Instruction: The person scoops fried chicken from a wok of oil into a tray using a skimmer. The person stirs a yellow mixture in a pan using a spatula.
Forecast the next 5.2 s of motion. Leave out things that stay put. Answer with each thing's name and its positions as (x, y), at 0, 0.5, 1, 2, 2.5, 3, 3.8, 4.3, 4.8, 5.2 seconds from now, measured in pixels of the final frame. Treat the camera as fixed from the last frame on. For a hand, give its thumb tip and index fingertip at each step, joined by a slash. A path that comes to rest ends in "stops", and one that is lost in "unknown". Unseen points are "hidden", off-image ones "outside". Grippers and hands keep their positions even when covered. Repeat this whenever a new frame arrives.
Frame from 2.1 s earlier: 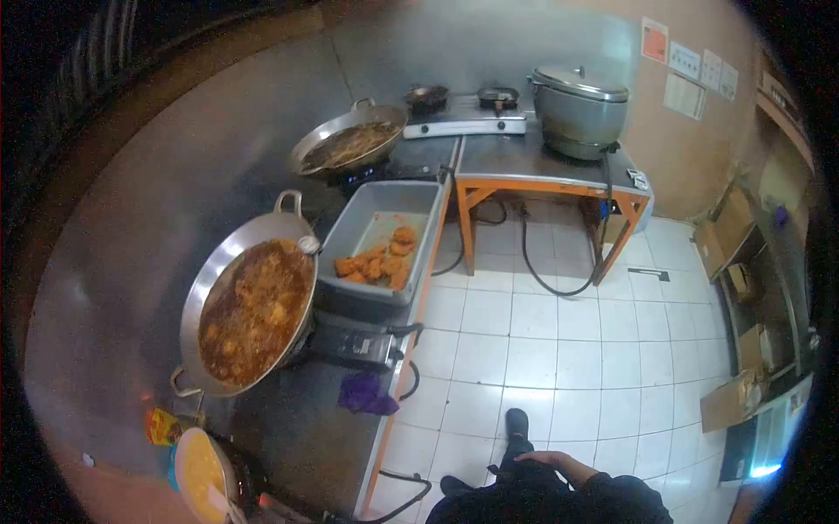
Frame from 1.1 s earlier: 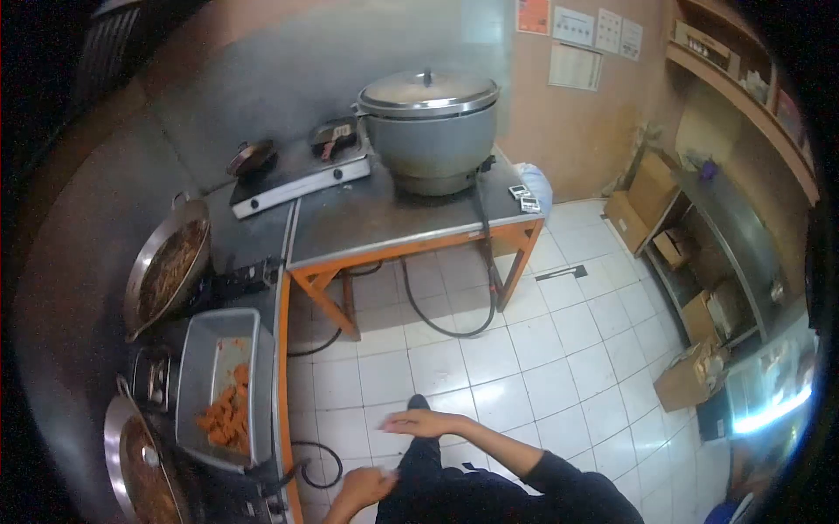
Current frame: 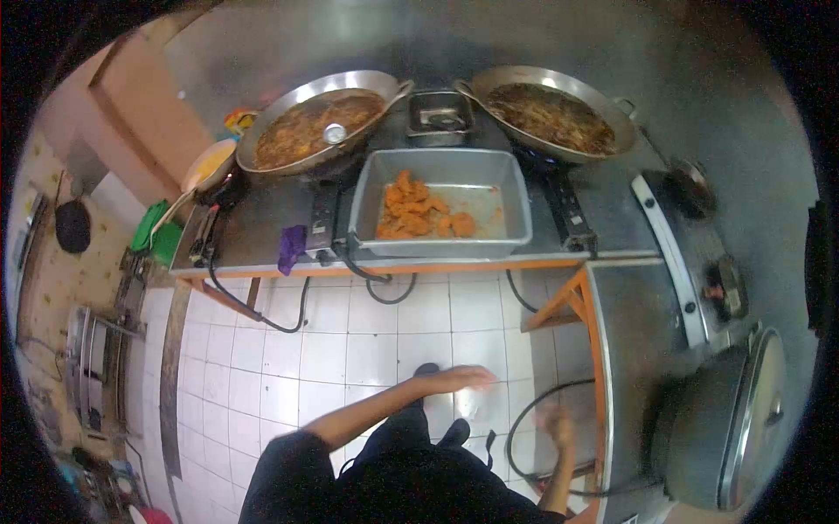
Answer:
metal mesh skimmer: (447, 123) (447, 123) (447, 123) (447, 123) (441, 113) (445, 108) (371, 73) (361, 102) (330, 112) (317, 102)
left hand: (477, 383)/(486, 382) (363, 309)/(371, 314) (391, 237)/(401, 250) (392, 240)/(403, 257) (393, 239)/(402, 255) (391, 245)/(403, 261) (375, 263)/(392, 278) (351, 338)/(364, 349) (372, 389)/(382, 397) (392, 403)/(399, 410)
right hand: (554, 413)/(546, 410) (458, 382)/(457, 391) (465, 245)/(459, 256) (459, 122)/(449, 132) (450, 128)/(443, 138) (455, 126)/(461, 142) (382, 50)/(389, 49) (379, 66)/(382, 70) (341, 95)/(343, 90) (341, 73)/(335, 70)

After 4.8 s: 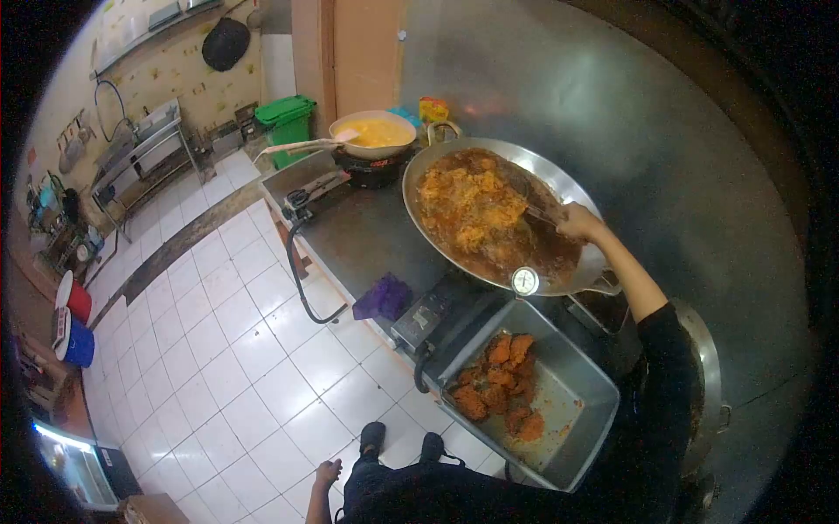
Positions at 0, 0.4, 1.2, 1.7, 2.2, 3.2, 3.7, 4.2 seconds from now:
metal mesh skimmer: (531, 214) (533, 202) (441, 205) (425, 218) (465, 210) (597, 212) (571, 247) (582, 225)
left hand: (339, 460)/(340, 469) (343, 476)/(342, 483) (329, 465)/(328, 471) (324, 467)/(323, 471) (318, 448)/(323, 454) (337, 447)/(341, 452) (340, 454)/(343, 458) (340, 459)/(342, 463)
right hand: (561, 224)/(566, 219) (588, 218)/(585, 206) (526, 175)/(519, 171) (446, 200)/(455, 200) (477, 224)/(482, 222) (646, 227)/(650, 226) (615, 254)/(611, 262) (631, 241)/(632, 235)

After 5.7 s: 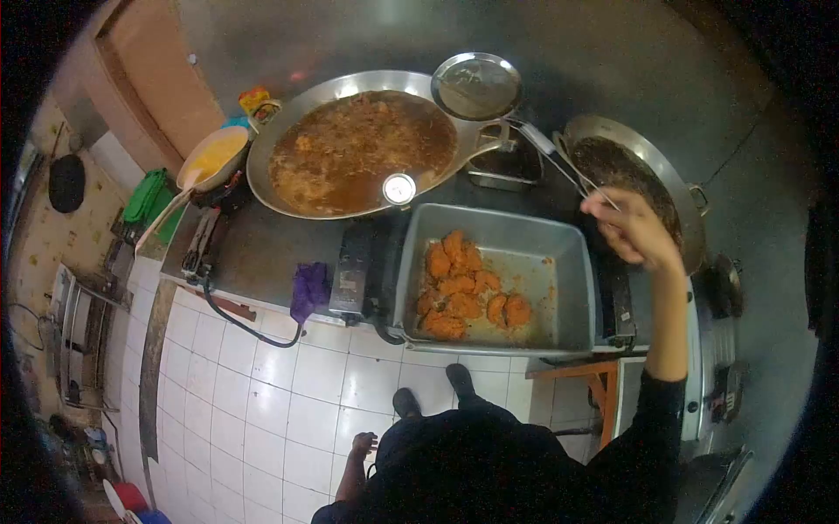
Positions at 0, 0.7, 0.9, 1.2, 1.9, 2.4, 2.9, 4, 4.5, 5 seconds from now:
metal mesh skimmer: (501, 109) (573, 298) (578, 303) (554, 311) (541, 314) (489, 255) (536, 256) (516, 310) (507, 294) (516, 266)
round fried chicken piece: (516, 310) (516, 310) (516, 310) (501, 308) (511, 307) (442, 248) (430, 255) stops
curved fried chicken piece: (497, 309) (497, 309) (497, 309) (484, 306) (481, 298) hidden hidden hidden hidden hidden
left hand: (373, 436)/(377, 438) (370, 350)/(376, 356) (388, 338)/(395, 342) (403, 334)/(402, 336) stops
right hand: (599, 207)/(595, 212) (618, 373)/(628, 358) (626, 375)/(628, 362) (610, 372)/(613, 377) (622, 369)/(624, 373) (565, 309)/(564, 309) (610, 320)/(611, 318) (597, 350)/(601, 354) (602, 348)/(606, 352) (607, 334)/(608, 334)

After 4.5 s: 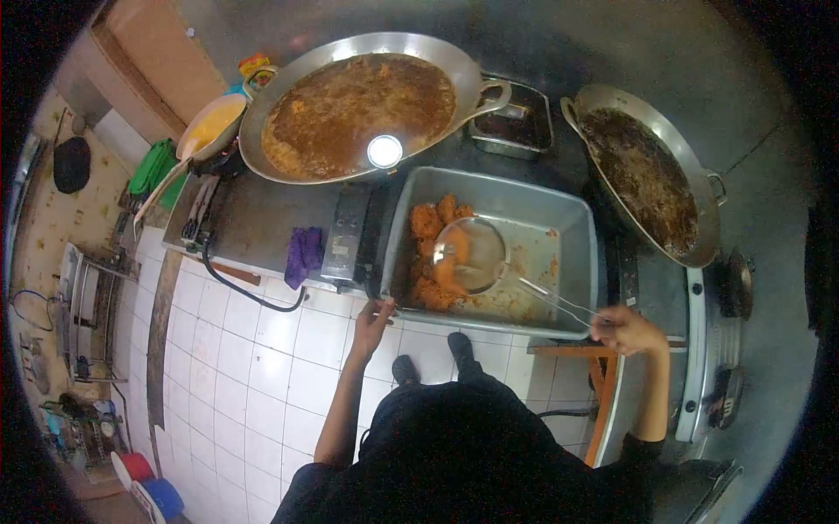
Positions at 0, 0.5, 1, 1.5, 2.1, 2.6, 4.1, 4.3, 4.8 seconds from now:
metal mesh skimmer: (498, 269) (509, 239) (572, 196) (433, 56) (404, 103) (383, 98) (413, 70) (416, 70) (421, 95)
large clump of golden fried chicken: hidden hidden hidden hidden hidden (327, 85) (369, 56) (371, 54) (379, 77)
left hand: (391, 304)/(393, 308) (390, 305)/(391, 307) (383, 310)/(380, 311) (363, 346)/(365, 348) (366, 406)/(367, 412) (377, 433)/(380, 435) (367, 423)/(370, 420) (369, 420)/(374, 420) (372, 429)/(372, 426)
right hand: (597, 338)/(601, 343) (604, 324)/(605, 324) (694, 309)/(684, 339) (495, 30)/(498, 28) (434, 92)/(449, 90) (405, 99)/(423, 80) (513, 88)/(555, 96) (518, 96)/(559, 104) (522, 121)/(557, 128)

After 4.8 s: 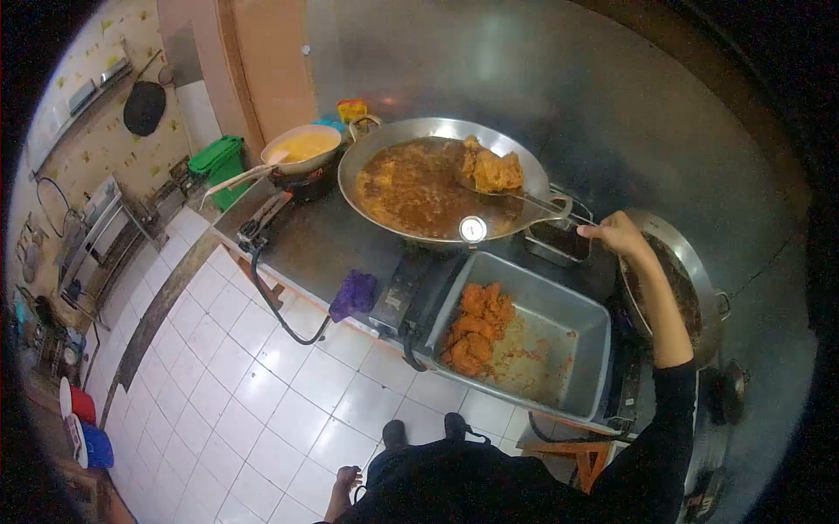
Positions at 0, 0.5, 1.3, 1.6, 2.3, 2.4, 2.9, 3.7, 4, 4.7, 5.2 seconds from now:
metal mesh skimmer: (518, 194) (521, 181) (527, 188) (522, 212) (522, 213) (522, 213) (590, 239) (584, 355) (576, 339) (559, 353) (597, 231)
large clump of golden fried chicken: (492, 170) (497, 156) (490, 156) (490, 183) (494, 185) (495, 185) (568, 205) (568, 336) (579, 343) (566, 347) (566, 347)
left hand: (360, 472)/(360, 470) (362, 467)/(364, 468) (360, 464)/(360, 464) (358, 465)/(358, 465) (361, 460)/(362, 460) (360, 460)/(361, 461) (361, 445)/(364, 449) (365, 428)/(366, 430) (362, 448)/(363, 450) (367, 419)/(367, 423) (360, 437)/(363, 439)
right hand: (583, 232)/(605, 241) (588, 224)/(609, 237) (590, 235)/(609, 247) (583, 254)/(603, 263) (589, 255)/(608, 265) (590, 258)/(609, 267) (664, 324)/(681, 335) (621, 386)/(632, 399) (632, 380)/(640, 396) (597, 420)/(596, 424) (680, 337)/(690, 325)

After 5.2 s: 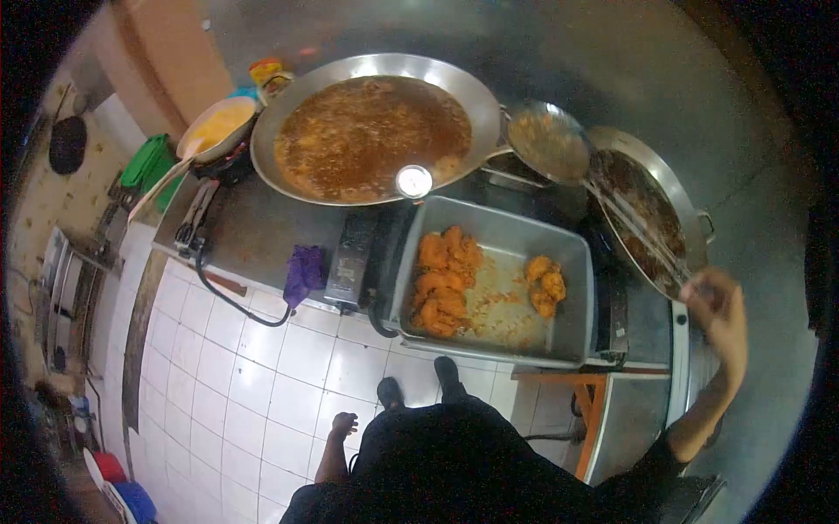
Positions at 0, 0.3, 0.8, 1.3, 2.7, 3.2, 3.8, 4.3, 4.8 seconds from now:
metal mesh skimmer: (573, 168) (467, 109) (439, 132) (400, 130) (375, 147) (387, 148) (384, 94) (412, 124) (409, 79)
small clump of golden fried chicken: hidden hidden hidden hidden (326, 140) (346, 138) (339, 83) (369, 112) (359, 58)
left hand: (353, 416)/(357, 417) (361, 426)/(364, 426) (370, 451)/(374, 451) (360, 442)/(364, 442) (370, 446)/(372, 447) stops
right hand: (686, 300)/(695, 282) (562, 101)/(577, 90) (474, 122)/(486, 125) (444, 133)/(459, 117) (456, 146)/(473, 141) (471, 150)/(484, 145) (490, 113)/(515, 117) (513, 144)/(536, 148) (523, 125)/(544, 138)

